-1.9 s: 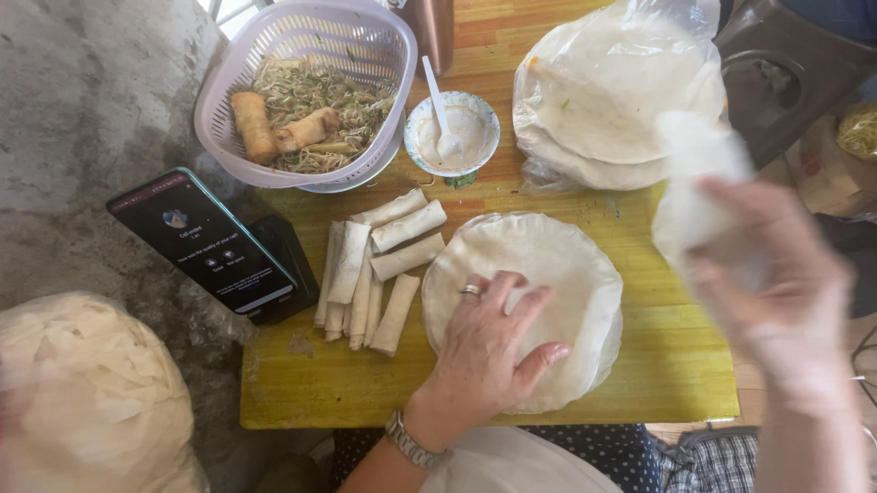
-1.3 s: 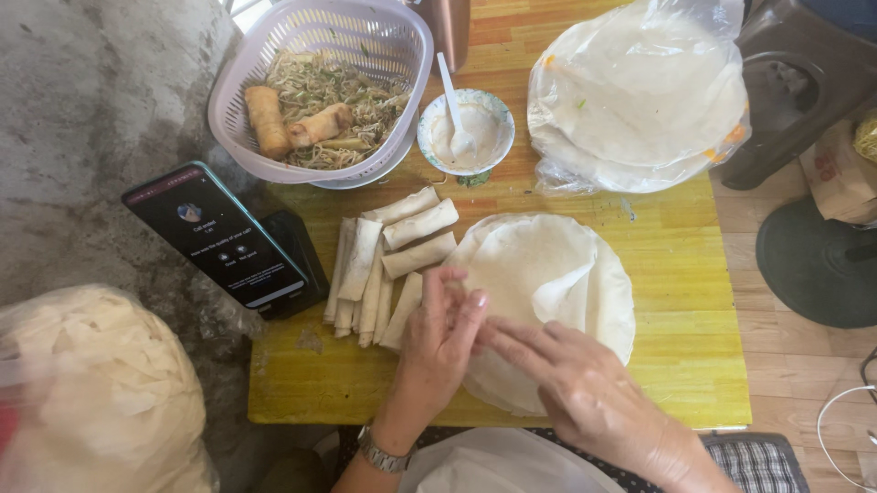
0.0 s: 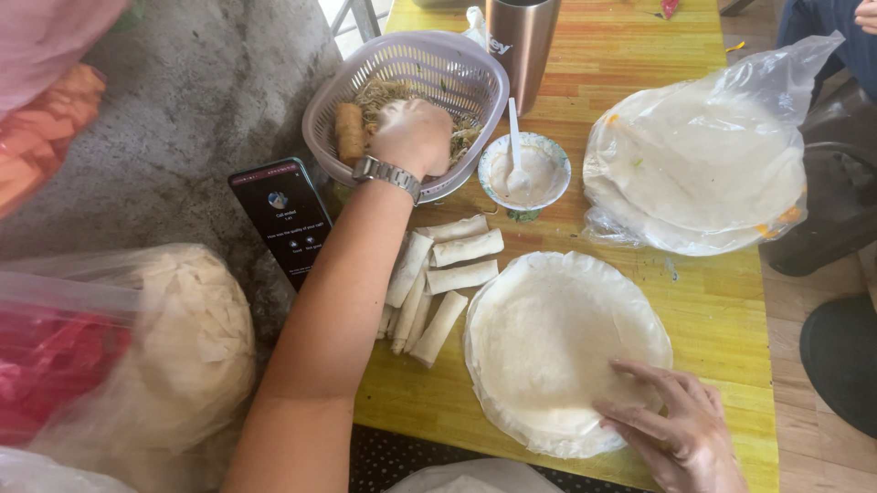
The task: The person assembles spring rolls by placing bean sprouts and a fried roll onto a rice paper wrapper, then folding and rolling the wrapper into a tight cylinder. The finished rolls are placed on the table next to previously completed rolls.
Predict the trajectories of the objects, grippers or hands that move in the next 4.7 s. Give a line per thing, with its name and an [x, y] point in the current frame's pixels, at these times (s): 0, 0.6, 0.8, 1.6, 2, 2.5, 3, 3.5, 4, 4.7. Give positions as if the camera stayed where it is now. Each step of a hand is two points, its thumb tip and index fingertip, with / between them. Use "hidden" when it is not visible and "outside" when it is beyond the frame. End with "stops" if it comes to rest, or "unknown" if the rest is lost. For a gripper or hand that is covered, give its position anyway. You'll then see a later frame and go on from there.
handful of bean sprout filling: hidden [441, 125] [442, 97] [532, 241] [573, 359] [557, 385] [573, 378] [558, 374] [546, 370] [556, 372]
left hand: [429, 151]/[430, 140] [447, 128]/[455, 123] [443, 110]/[456, 91] [548, 247]/[562, 233] [537, 378]/[564, 365] [537, 382]/[546, 369] [551, 381]/[560, 365] [541, 360]/[546, 351] [414, 106]/[413, 110] [428, 126]/[436, 111]
right hand: [610, 427]/[601, 407] [599, 443]/[596, 425] [595, 443]/[592, 425] [614, 408]/[619, 373] [588, 414]/[601, 341] [569, 394]/[571, 366] [556, 409]/[571, 342] [545, 401]/[554, 327] [538, 403]/[544, 336] [577, 417]/[575, 405]

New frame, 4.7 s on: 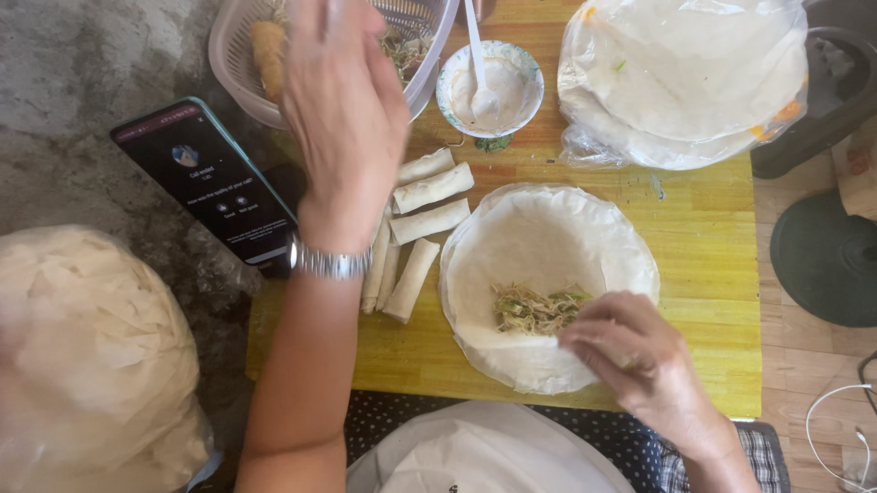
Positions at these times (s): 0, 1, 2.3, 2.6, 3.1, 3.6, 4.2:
round white spring roll wrapper: [548, 281] [547, 259] [541, 283] [543, 275] [563, 285] [559, 272] [557, 269]
left hand: [366, 42]/[372, 19] [523, 304]/[534, 261] [527, 309]/[529, 294] [542, 316]/[563, 284] [538, 315]/[580, 299] [539, 313]/[573, 282] [542, 303]/[553, 277]
right hand: [564, 352]/[562, 341] [558, 307]/[553, 269] [564, 318]/[561, 294] [572, 298]/[561, 273] [639, 327]/[642, 301] [585, 329]/[568, 299] [580, 334]/[567, 303]

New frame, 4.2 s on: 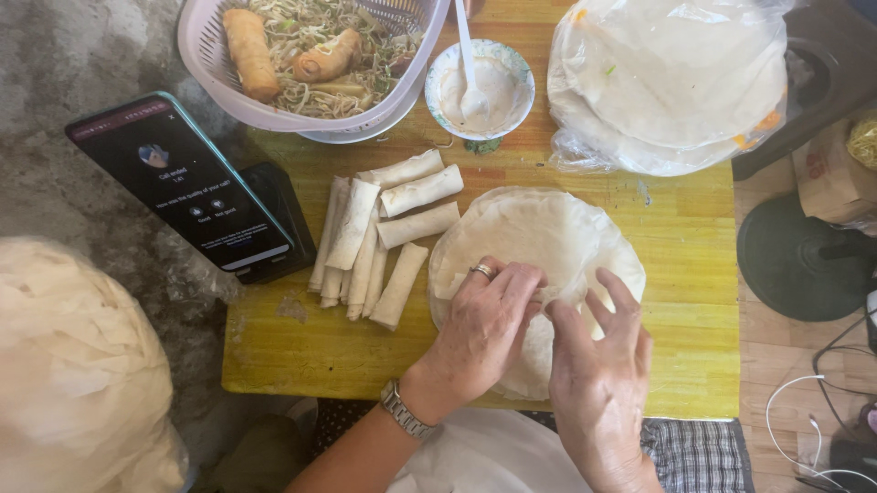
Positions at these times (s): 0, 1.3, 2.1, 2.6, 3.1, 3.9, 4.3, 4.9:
round white spring roll wrapper: [555, 281] [533, 259] [534, 256] [526, 270] [527, 269] [526, 307] [528, 300] [525, 296]
left hand: [531, 308]/[542, 282] [510, 308]/[524, 285] [500, 319]/[523, 278] [505, 301]/[514, 280] [501, 288]/[522, 250] [508, 335]/[514, 316] [519, 332]/[525, 313] [519, 324]/[518, 297]
right hand: [567, 337]/[555, 308] [550, 322]/[541, 274] [541, 330]/[529, 283] [557, 316]/[534, 276] [551, 291]/[545, 265] [539, 345]/[536, 319] [537, 327]/[533, 309] [547, 322]/[540, 297]

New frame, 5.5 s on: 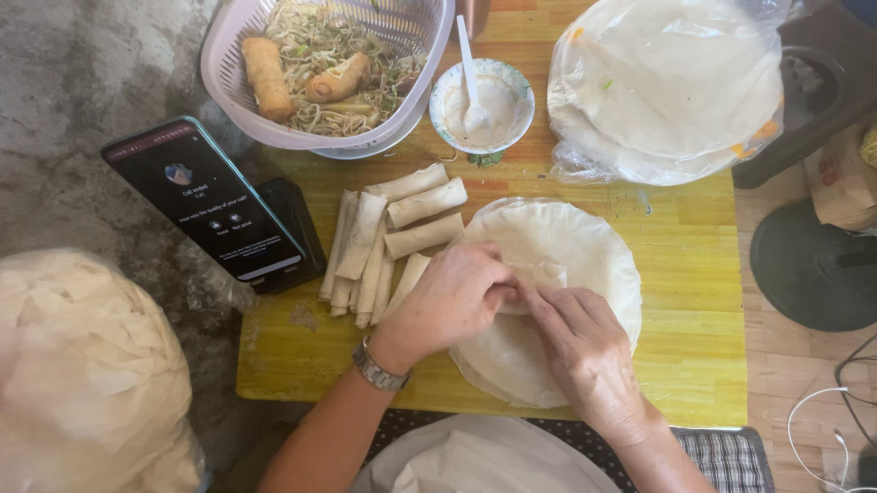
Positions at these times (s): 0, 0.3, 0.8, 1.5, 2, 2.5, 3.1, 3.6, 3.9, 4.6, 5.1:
left hand: [504, 292]/[516, 291] [473, 175]/[496, 122] [470, 170]/[485, 124] [507, 288]/[503, 278] [507, 279]/[517, 278] [519, 279]/[530, 275] [512, 280]/[510, 284] [474, 265]/[501, 266] [482, 272]/[494, 263] [472, 281]/[496, 265] [502, 302]/[518, 282]
right hand: [541, 324]/[527, 289] [547, 338]/[525, 285] [547, 347]/[525, 288] [542, 346]/[525, 293] [538, 343]/[523, 291] [539, 345]/[523, 292] [537, 344]/[524, 295] [544, 348]/[523, 289] [544, 345]/[523, 289] [546, 334]/[525, 289] [544, 302]/[542, 277]

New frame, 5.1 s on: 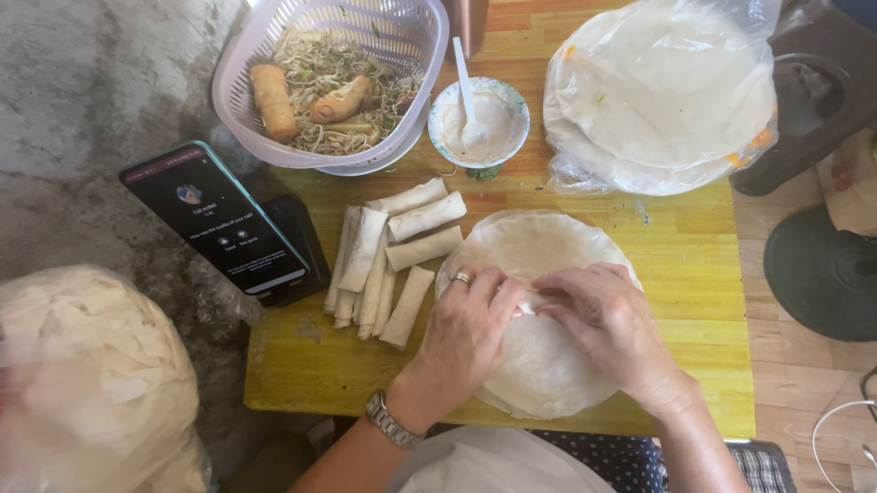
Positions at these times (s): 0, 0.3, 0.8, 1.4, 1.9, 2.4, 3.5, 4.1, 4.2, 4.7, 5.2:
round white spring roll wrapper: [528, 301] [530, 290] [528, 281] [541, 274] [404, 273] [396, 293] stops
round white spring roll wrapper: [537, 329] [537, 329] [537, 329] [537, 329] [537, 329] [526, 321] [551, 325] [776, 220] [695, 240] [538, 303] [533, 300]
left hand: [504, 313]/[519, 293] [512, 287]/[516, 281] [513, 268]/[520, 255] [525, 294]/[537, 258] [435, 302]/[408, 269] [478, 295]/[485, 259] [537, 352]/[530, 327] [550, 352]/[573, 303] [555, 338]/[568, 296] [487, 265]/[486, 217] [412, 104]/[428, 81]
right hand: [545, 312]/[543, 287] [547, 314]/[540, 279] [558, 304]/[547, 268] [557, 288]/[558, 227] [578, 260]/[585, 219] [545, 243]/[534, 218] [599, 291]/[585, 293] [835, 232]/[818, 219] [740, 262]/[733, 251] [573, 318]/[591, 275] [605, 297]/[609, 272]

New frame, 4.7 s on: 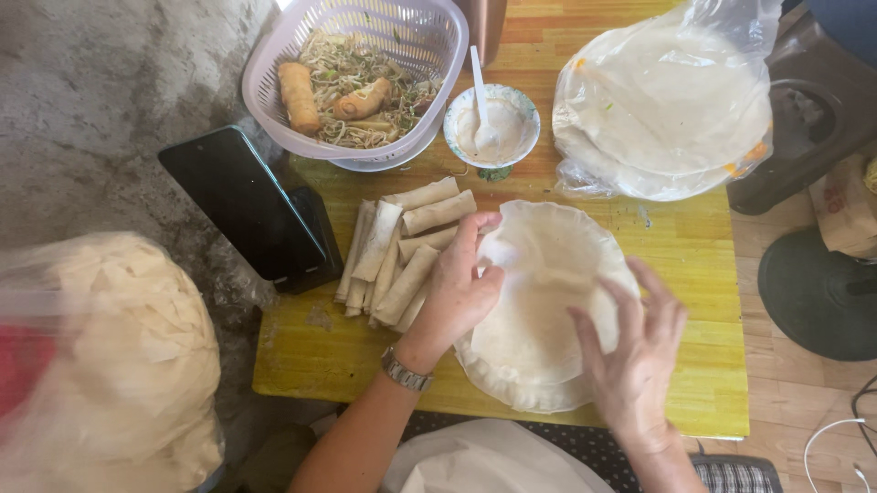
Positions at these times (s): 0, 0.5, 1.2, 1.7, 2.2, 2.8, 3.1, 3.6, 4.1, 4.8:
handful of bean sprout filling: hidden hidden hidden [408, 28] [425, 43] [554, 318] [537, 315] [541, 314] [542, 313] [546, 323]
left hand: [493, 264]/[494, 218] [428, 106]/[445, 85] [430, 82]/[433, 81] [415, 67]/[417, 9] [414, 55]/[394, 31] [522, 322]/[558, 290] [508, 328]/[527, 305] [505, 325]/[517, 306] [531, 330]/[531, 289] [510, 323]/[517, 316]
right hand: [575, 317]/[594, 276] [605, 299]/[610, 275] [605, 300]/[607, 288] [605, 298]/[605, 287] [611, 308]/[611, 285] [622, 319]/[630, 291] [559, 327]/[558, 285] [569, 319]/[577, 295] [535, 336]/[544, 283] [558, 396]/[554, 373]

